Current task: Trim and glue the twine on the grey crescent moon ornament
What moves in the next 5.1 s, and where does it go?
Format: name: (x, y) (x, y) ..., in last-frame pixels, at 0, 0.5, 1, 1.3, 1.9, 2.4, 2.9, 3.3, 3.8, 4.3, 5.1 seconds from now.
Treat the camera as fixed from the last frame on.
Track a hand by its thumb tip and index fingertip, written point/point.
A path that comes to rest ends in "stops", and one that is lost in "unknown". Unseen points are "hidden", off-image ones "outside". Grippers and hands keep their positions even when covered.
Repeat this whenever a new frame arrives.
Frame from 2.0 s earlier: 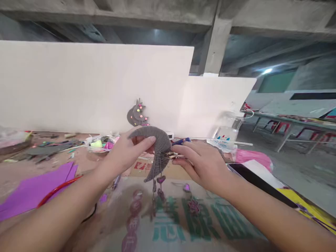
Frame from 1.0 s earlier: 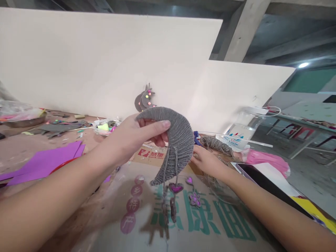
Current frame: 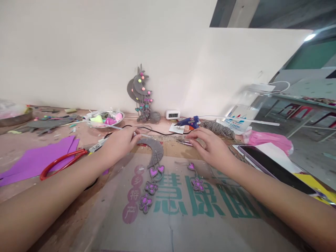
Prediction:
grey twine-wrapped crescent moon ornament: (156, 150) (156, 151) (154, 152) (159, 156) (165, 153) (167, 148) (167, 146) (166, 147) (163, 148) stops
small pink thread snips: (185, 143) (187, 144) (187, 144) (187, 144) (185, 141) (188, 136) (178, 144) (176, 144) (173, 151) (172, 157) (171, 157)
left hand: (141, 135)/(141, 135) (147, 151)/(153, 147) (144, 147)/(149, 141) (147, 149)/(147, 147) (148, 143)/(152, 139) (152, 135)/(152, 138) (153, 136)/(154, 139) (162, 146)/(157, 158) (159, 146)/(156, 157) (157, 145)/(154, 157) (161, 145)/(155, 158)
right hand: (192, 141)/(186, 140) (168, 200)/(152, 182) (169, 190)/(164, 188) (168, 207)/(162, 206) (189, 145)/(184, 141) (192, 137)/(191, 141) (169, 148)/(176, 154) (167, 150)/(171, 155) (179, 156)/(173, 150) (176, 158)/(173, 153) (175, 157)/(173, 154)

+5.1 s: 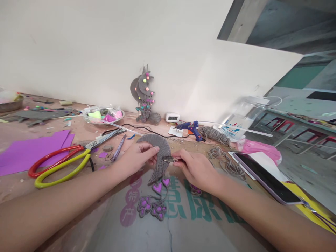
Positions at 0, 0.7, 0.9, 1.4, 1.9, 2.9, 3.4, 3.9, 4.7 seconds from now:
grey twine-wrapped crescent moon ornament: (163, 150) (164, 151) (164, 151) (164, 150) (164, 151) (163, 151) (160, 158) (161, 159) (159, 157)
small pink thread snips: (172, 160) (172, 159) (172, 160) (172, 160) (173, 160) (173, 157) (173, 156) (172, 157) (175, 151)
left hand: (164, 147)/(157, 160) (162, 147)/(157, 158) (163, 148)/(156, 160) (163, 149)/(156, 160) (162, 148)/(156, 159) (161, 147)/(156, 159) (159, 147)/(157, 153) (158, 150)/(157, 155) (150, 149)/(152, 142)
right hand: (176, 160)/(174, 157) (176, 161)/(173, 155) (175, 161)/(173, 157) (176, 160)/(173, 157) (176, 162)/(173, 156) (178, 160)/(173, 153) (178, 160)/(174, 152) (177, 160)/(173, 152) (179, 155)/(175, 146)

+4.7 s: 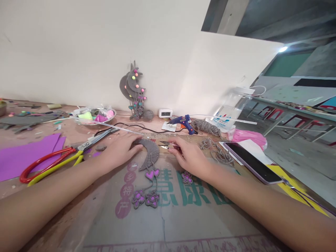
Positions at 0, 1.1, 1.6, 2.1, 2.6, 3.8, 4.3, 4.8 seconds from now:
grey twine-wrapped crescent moon ornament: (152, 152) (161, 147) (155, 147) stops
small pink thread snips: (167, 145) (179, 148) (169, 151) (168, 151) (168, 151) (164, 156) (165, 154) (166, 152)
left hand: (143, 145)/(145, 138) (156, 144)/(154, 152) (151, 143)/(146, 154) (149, 141)/(143, 152) (150, 141)/(144, 151) (150, 141)/(145, 152) stops
right hand: (171, 148)/(168, 141) (167, 148)/(169, 154) (173, 153)/(167, 147) (173, 153)/(168, 149) (173, 152)/(168, 149) (167, 159)/(163, 155) (169, 157)/(164, 153) (169, 155)/(164, 149)

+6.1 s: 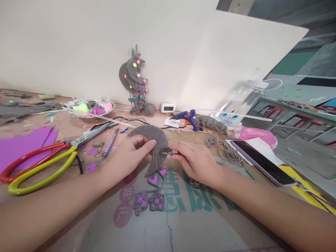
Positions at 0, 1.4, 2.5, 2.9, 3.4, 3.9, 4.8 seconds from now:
grey twine-wrapped crescent moon ornament: (161, 142) (161, 143) (160, 142) (161, 142) (161, 143) (161, 141) (156, 150)
small pink thread snips: (170, 151) (169, 152) (170, 152) (170, 150) (181, 145) (179, 145) (192, 132)
left hand: (156, 141)/(152, 153) (157, 142)/(152, 154) (157, 140)/(151, 153) (156, 140)/(151, 153) (157, 141)/(152, 152) (157, 137)/(158, 144) (148, 150)/(153, 148)
right hand: (174, 154)/(170, 149) (173, 155)/(169, 150) (173, 155)/(169, 149) (174, 152)/(169, 147) (167, 148)/(168, 145) (167, 146)/(172, 151) (189, 135)/(184, 125)

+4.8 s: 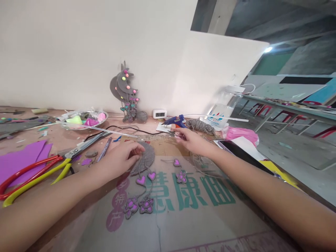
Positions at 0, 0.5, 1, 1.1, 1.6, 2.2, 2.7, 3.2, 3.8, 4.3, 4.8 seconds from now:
grey twine-wrapped crescent moon ornament: (147, 155) (153, 156) (151, 153) (149, 151) (137, 126) (158, 149) (150, 159) stops
twine strand with purple heart and flower charms: (180, 174) (181, 173) (181, 155) (182, 154) (184, 149) (184, 149) (184, 149) (180, 153) (185, 151) (182, 166) (178, 164)
left hand: (139, 156)/(144, 154) (146, 158)/(146, 154) (141, 146)/(146, 139) (140, 143)/(144, 136) (128, 119)/(136, 112) (141, 128)/(147, 122) (140, 147)/(141, 143) stops
right hand: (178, 139)/(173, 130) (177, 160)/(177, 157) (175, 166)/(186, 178) (175, 156)/(180, 167) (179, 186)/(159, 177) (174, 156)/(172, 167) (184, 142)/(183, 141) (185, 151)/(186, 153) (184, 143)/(182, 144) (182, 145)/(178, 143) (176, 169)/(172, 167)

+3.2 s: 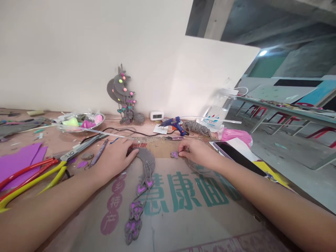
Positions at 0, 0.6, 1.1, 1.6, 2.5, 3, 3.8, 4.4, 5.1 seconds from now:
grey twine-wrapped crescent moon ornament: (148, 160) (148, 159) (149, 160) (148, 159) (149, 159) (149, 159) (150, 159) (148, 159) (141, 115)
twine strand with purple heart and flower charms: (176, 154) (180, 152) (177, 167) (173, 165) (166, 169) (157, 179) (158, 178) (156, 179) (169, 166)
left hand: (138, 148)/(138, 146) (137, 149)/(138, 145) (136, 149)/(138, 146) (136, 148)/(138, 145) (141, 165)/(151, 166) (143, 164)/(151, 166) (141, 166)/(149, 164) (142, 155)/(141, 146) (127, 101)/(120, 93)
right hand: (181, 152)/(182, 153) (179, 144)/(177, 145) (177, 146)/(173, 144) (171, 170)/(167, 168) (165, 163)/(166, 165) (161, 174)/(160, 178) (161, 175)/(160, 178) (162, 174)/(160, 176) (168, 160)/(165, 163)

